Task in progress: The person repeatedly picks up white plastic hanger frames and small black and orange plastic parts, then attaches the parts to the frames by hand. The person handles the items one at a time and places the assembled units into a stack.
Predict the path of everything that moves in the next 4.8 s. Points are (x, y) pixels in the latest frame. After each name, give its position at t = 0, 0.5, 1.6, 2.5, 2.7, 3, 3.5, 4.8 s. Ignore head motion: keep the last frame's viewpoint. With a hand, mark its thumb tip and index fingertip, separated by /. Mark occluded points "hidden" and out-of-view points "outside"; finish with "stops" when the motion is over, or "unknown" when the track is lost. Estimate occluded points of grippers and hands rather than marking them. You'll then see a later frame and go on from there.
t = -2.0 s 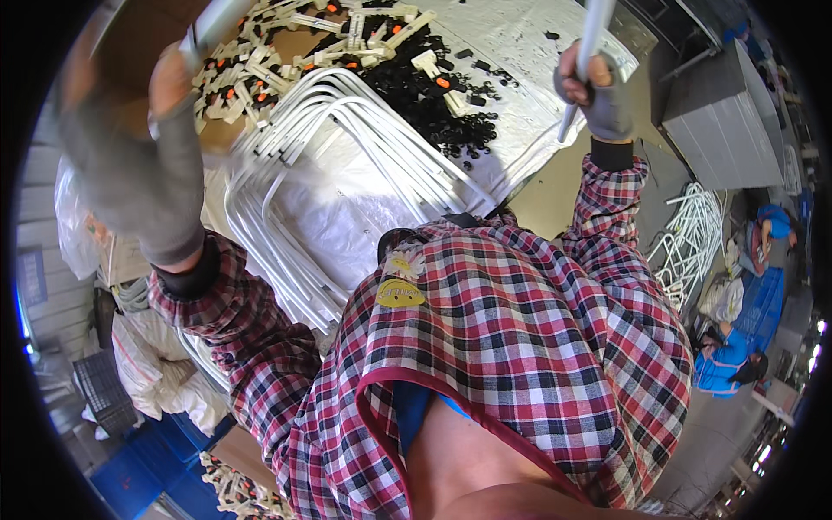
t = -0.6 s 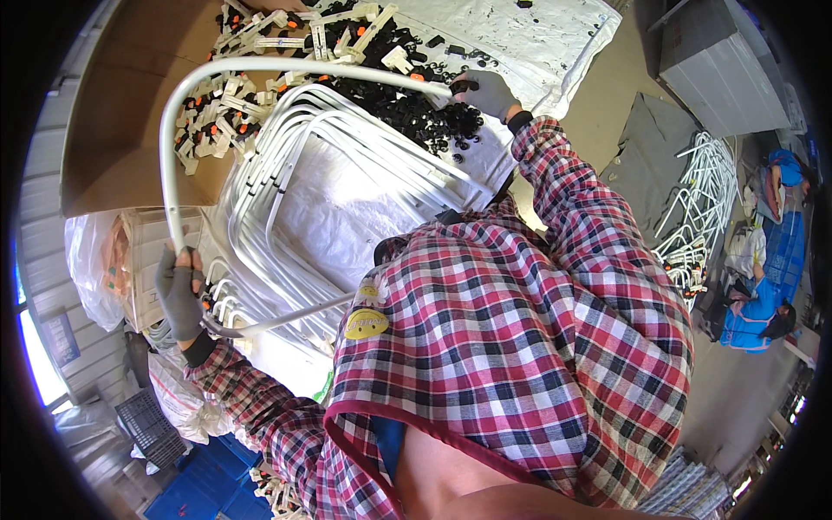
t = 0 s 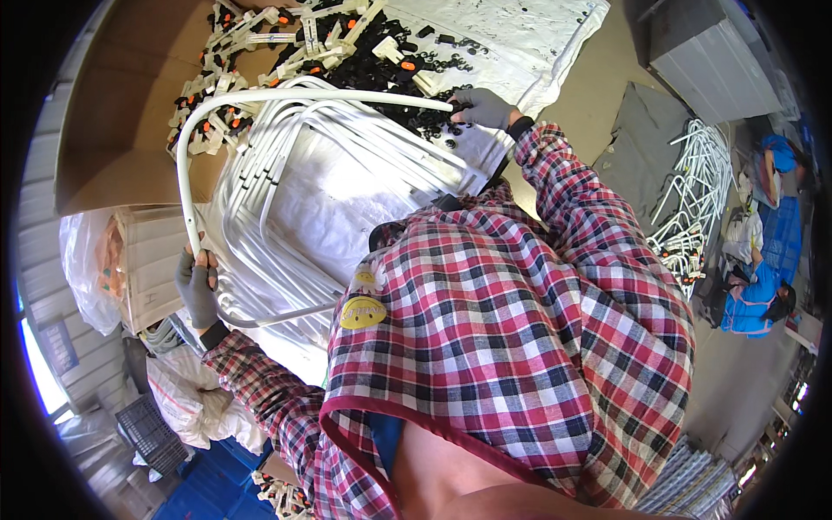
white U-shaped tube frame: (192, 234) (260, 131) (188, 273) (211, 199) (225, 176) (273, 150) (202, 184) (186, 237)
cream and black bracket with orange button: (407, 66) hidden (399, 62) (318, 64) (316, 44) (267, 123) (199, 216) (189, 266)
small black plastic clip: (458, 107) hidden hidden hidden (217, 192) hidden hidden hidden
left hand: (201, 253)/(200, 235) (274, 156)/(246, 127) (205, 297)/(200, 291) (214, 222)/(194, 207) (232, 191)/(209, 164) (270, 159)/(249, 128) (212, 226)/(206, 224) (196, 260)/(191, 242)
right hand: (453, 120)/(449, 107) (277, 95)/(272, 81) (425, 69)/(433, 65) (321, 90)/(323, 66) (284, 20)/(288, 26) (289, 127)/(233, 83) (419, 87)/(418, 88) (404, 120)/(399, 120)

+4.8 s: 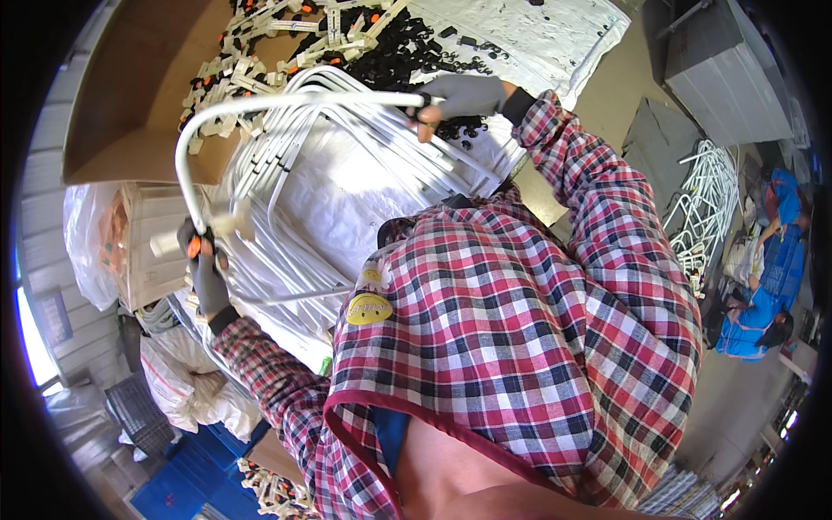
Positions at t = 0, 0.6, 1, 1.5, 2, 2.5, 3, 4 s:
white U-shaped tube frame: (195, 212) (318, 119) (390, 63) (361, 74) (315, 81) (300, 109) (313, 89) (221, 323)
cream and black bracket with orange button: (195, 242) (297, 117) (362, 75) (316, 98) (286, 99) (284, 102) (292, 98) (206, 336)
small black plastic clip: (424, 100) (334, 102) (385, 66) (345, 89) (312, 92) hidden hidden hidden
small black plastic clip: hidden hidden hidden hidden (404, 74) (318, 90) hidden hidden
left hand: (203, 236)/(199, 218) (308, 157)/(321, 76) (367, 109)/(363, 54) (320, 138)/(336, 74) (276, 118)/(308, 79) (290, 129)/(313, 86) (305, 139)/(301, 92) (285, 313)/(272, 315)
right hand: (421, 111)/(415, 112) (365, 93)/(374, 64) (391, 52)/(393, 30) (478, 129)/(484, 130) (397, 85)/(391, 73) (336, 96)/(315, 76) (353, 65)/(354, 47) (398, 203)/(394, 193)

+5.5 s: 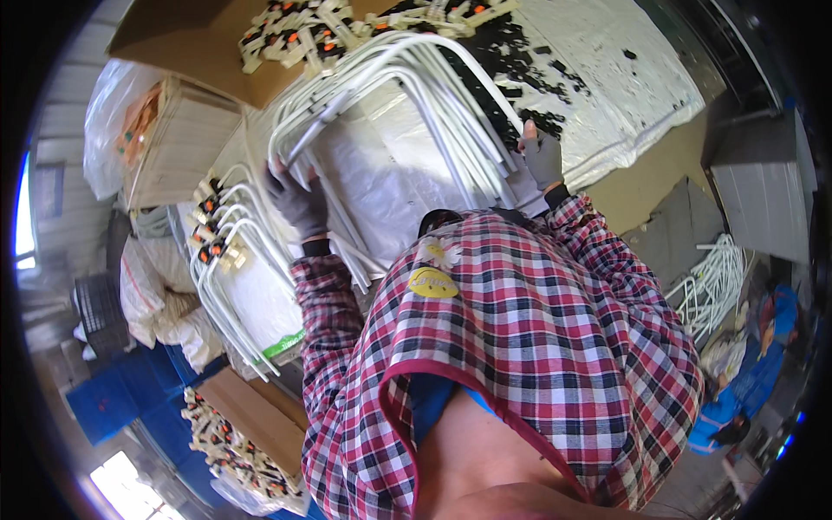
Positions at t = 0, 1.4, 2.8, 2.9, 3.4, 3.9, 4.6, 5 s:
white U-shaped tube frame: (318, 123) (226, 109) (239, 130) (233, 137) (237, 141) (370, 44) (263, 149) (233, 151)
cream and black bracket with orange button: hidden (429, 21) (429, 21) (429, 21) (429, 21) (417, 13) (399, 1) (532, 84)
small black plastic clip: hidden (515, 94) (527, 112) (532, 111) (519, 93) hidden hidden hidden
left hand: (311, 169)/(280, 156) (226, 123)/(234, 132) (243, 144)/(252, 150) (241, 149)/(249, 154) (254, 154)/(252, 147) (376, 61)/(363, 30) (264, 167)/(257, 165) (240, 171)/(241, 165)
right hand: (525, 124)/(521, 147) (521, 96)/(513, 91) (523, 108)/(514, 98) (530, 110)/(520, 100) (512, 98)/(497, 100) (374, 65)/(369, 52) (488, 9)/outside (542, 51)/(530, 55)

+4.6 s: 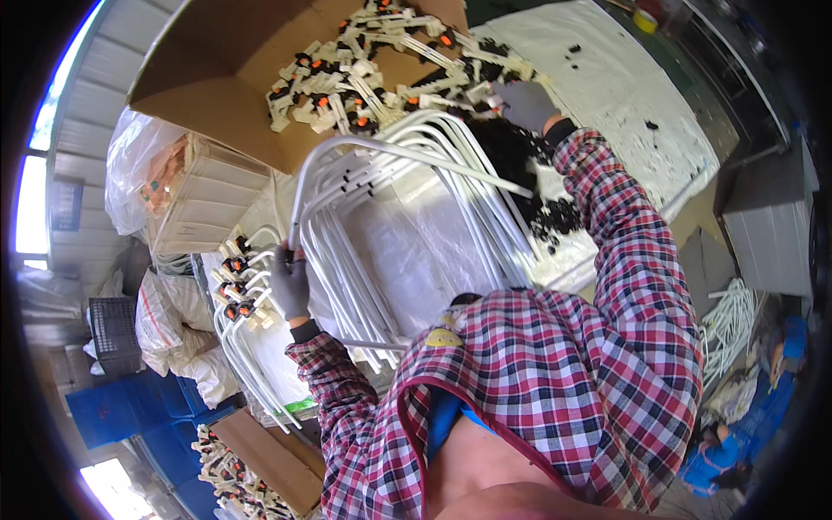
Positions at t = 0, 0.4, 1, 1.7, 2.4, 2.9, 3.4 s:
white U-shaped tube frame: (295, 227) (272, 224) (278, 208) (425, 160) (290, 210) (276, 218) (289, 198)
cream and black bracket with orange button: (422, 99) (541, 174) (542, 180) (466, 134) (277, 236) (265, 247) (275, 223)
left hand: (298, 248)/(291, 244) (275, 248)/(276, 242) (280, 232)/(282, 228) (418, 181)/(409, 142) (291, 237)/(284, 242) (281, 251)/(277, 254) (290, 227)/(283, 234)
right hand: (501, 105)/(496, 95) (550, 140)/(538, 144) (555, 150)/(545, 152) (475, 140)/(464, 124) (535, 188)/(535, 172) (520, 175)/(519, 181) (529, 183)/(523, 176)

